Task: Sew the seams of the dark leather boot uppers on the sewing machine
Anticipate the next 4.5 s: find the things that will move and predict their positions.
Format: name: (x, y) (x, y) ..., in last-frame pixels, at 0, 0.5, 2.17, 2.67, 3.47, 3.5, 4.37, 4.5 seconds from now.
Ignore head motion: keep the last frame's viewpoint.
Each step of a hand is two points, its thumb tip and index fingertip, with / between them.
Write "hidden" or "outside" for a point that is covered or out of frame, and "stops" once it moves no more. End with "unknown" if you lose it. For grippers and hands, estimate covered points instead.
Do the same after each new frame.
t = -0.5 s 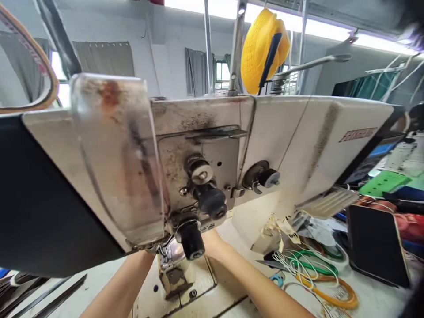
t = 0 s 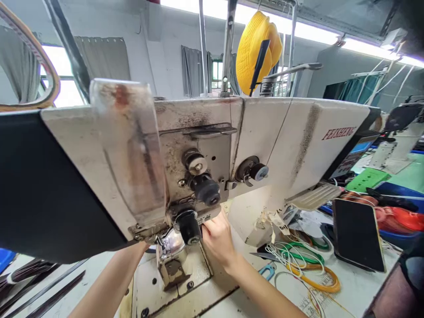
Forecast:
dark leather boot upper: hidden (198, 242) (185, 280) (184, 280) (192, 277) (193, 281) (177, 283) (169, 291)
right hand: (206, 221)/(193, 220) (182, 279)/(167, 275) (192, 260)/(172, 245) (196, 273)/(181, 250) (189, 268)/(165, 248) (190, 268)/(166, 246) (197, 271)/(177, 253) (188, 268)/(169, 260)

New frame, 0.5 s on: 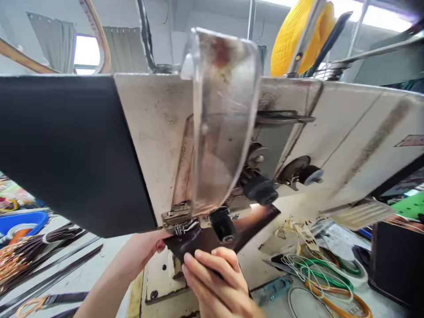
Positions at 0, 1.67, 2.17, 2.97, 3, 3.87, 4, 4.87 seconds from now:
dark leather boot upper: (209, 240) (193, 274) (192, 274) (201, 274) (202, 277) (186, 276) (178, 281) (185, 280)
left hand: (175, 221)/(174, 225) (176, 231)/(177, 244) (176, 230)/(180, 241) (187, 245)/(189, 277) (186, 244)/(189, 275) (178, 242)/(182, 249) (181, 247)/(188, 240) (139, 260)/(152, 272)
right hand: (201, 276)/(185, 268) (211, 258)/(193, 240) (214, 273)/(201, 246) (208, 266)/(186, 241) (209, 267)/(187, 240) (220, 271)/(200, 248) (211, 266)/(190, 254) (207, 259)/(183, 248)

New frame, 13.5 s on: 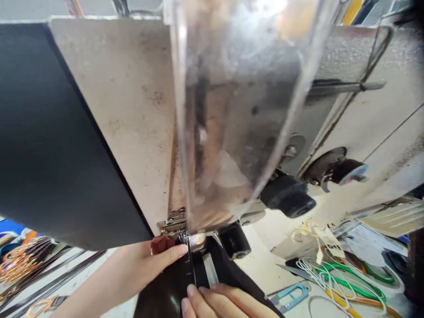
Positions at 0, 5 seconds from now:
left hand: (184, 250)/(176, 256) (101, 248)/(97, 247)

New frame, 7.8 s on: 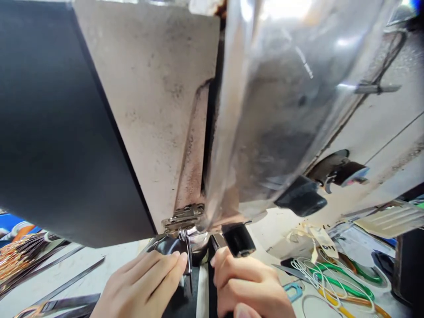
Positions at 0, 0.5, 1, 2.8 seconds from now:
dark leather boot upper: (192, 287) (185, 301) (184, 293) (187, 278)
left hand: (174, 284)/(187, 265) (173, 277)/(188, 256) (173, 256)/(187, 256) unknown
right hand: (217, 291)/(209, 270) (184, 266)/(183, 268) (190, 258)/(190, 265) (210, 258)/(195, 260)

